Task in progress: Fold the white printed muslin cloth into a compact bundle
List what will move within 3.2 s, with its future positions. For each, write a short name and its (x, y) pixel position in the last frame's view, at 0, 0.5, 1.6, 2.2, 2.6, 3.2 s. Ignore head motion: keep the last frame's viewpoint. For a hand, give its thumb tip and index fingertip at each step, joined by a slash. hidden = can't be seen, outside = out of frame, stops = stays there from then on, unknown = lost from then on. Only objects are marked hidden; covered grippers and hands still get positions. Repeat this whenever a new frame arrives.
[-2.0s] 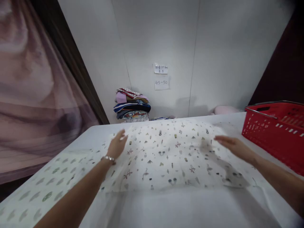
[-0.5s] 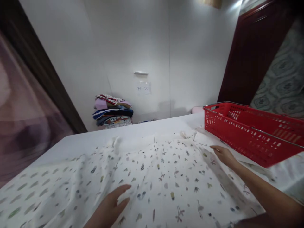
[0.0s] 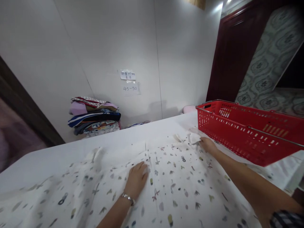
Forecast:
white printed muslin cloth: (143, 193) (125, 217) outside outside outside outside
left hand: (146, 173)/(148, 166) (167, 192)/(168, 192) outside/(158, 221) outside outside outside
right hand: (199, 141)/(198, 143) (188, 175)/(183, 175) (182, 163)/(184, 167) (202, 210)/(193, 183) outside/(186, 213) outside

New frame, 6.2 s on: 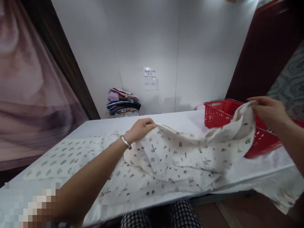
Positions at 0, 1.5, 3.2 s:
white printed muslin cloth: (173, 161) (165, 158) (168, 162)
left hand: (157, 126)/(155, 129) (128, 125)/(126, 124) (99, 206)/(104, 200)
right hand: (252, 106)/(247, 101) (211, 117)/(213, 117) (214, 151)/(219, 150)

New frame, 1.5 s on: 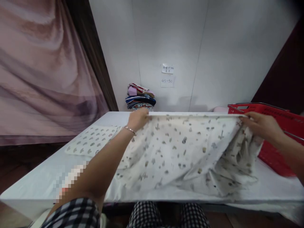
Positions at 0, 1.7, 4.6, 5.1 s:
white printed muslin cloth: (183, 155) (183, 160) (177, 146) (175, 137)
left hand: (149, 118)/(147, 118) (121, 186)/(124, 182) (114, 130)/(109, 135) unknown
right hand: (241, 120)/(243, 120) (237, 158)/(241, 158) (228, 133)/(231, 137) unknown

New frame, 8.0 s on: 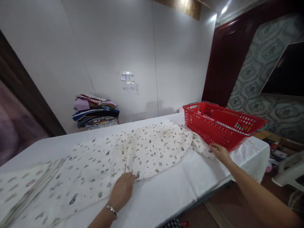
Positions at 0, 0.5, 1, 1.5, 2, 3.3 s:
white printed muslin cloth: (131, 157) (112, 164) (110, 167) (99, 172) (94, 174) (111, 169)
left hand: (129, 184)/(136, 182) (134, 171)/(137, 167) (107, 189)/(118, 187) (92, 204)/(111, 200) (104, 201)/(116, 198) (99, 217)/(103, 218)
right hand: (210, 147)/(209, 147) (144, 135)/(140, 135) (103, 224)/(109, 225) outside (96, 200)/(91, 198) (159, 164)/(154, 159)

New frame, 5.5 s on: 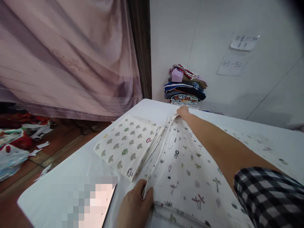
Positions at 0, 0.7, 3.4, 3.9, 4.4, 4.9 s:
white printed muslin cloth: (195, 168) (219, 166) (264, 197) (244, 191) (239, 184) (250, 195)
left hand: (150, 188)/(149, 189) (143, 189)/(144, 186) (166, 176)/(167, 180) (158, 190)/(152, 178) unknown
right hand: (173, 108)/(174, 107) (186, 184)/(176, 180) outside outside outside outside

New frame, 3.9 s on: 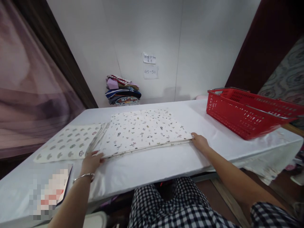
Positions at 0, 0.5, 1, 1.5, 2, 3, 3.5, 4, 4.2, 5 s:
white printed muslin cloth: (143, 130) (144, 129) (146, 130) (149, 130) (149, 131) (150, 131) (150, 130) (151, 131) (151, 132) (148, 133)
right hand: (194, 139)/(192, 135) (187, 141)/(184, 139) (188, 143)/(185, 142) (189, 144)/(187, 143) stops

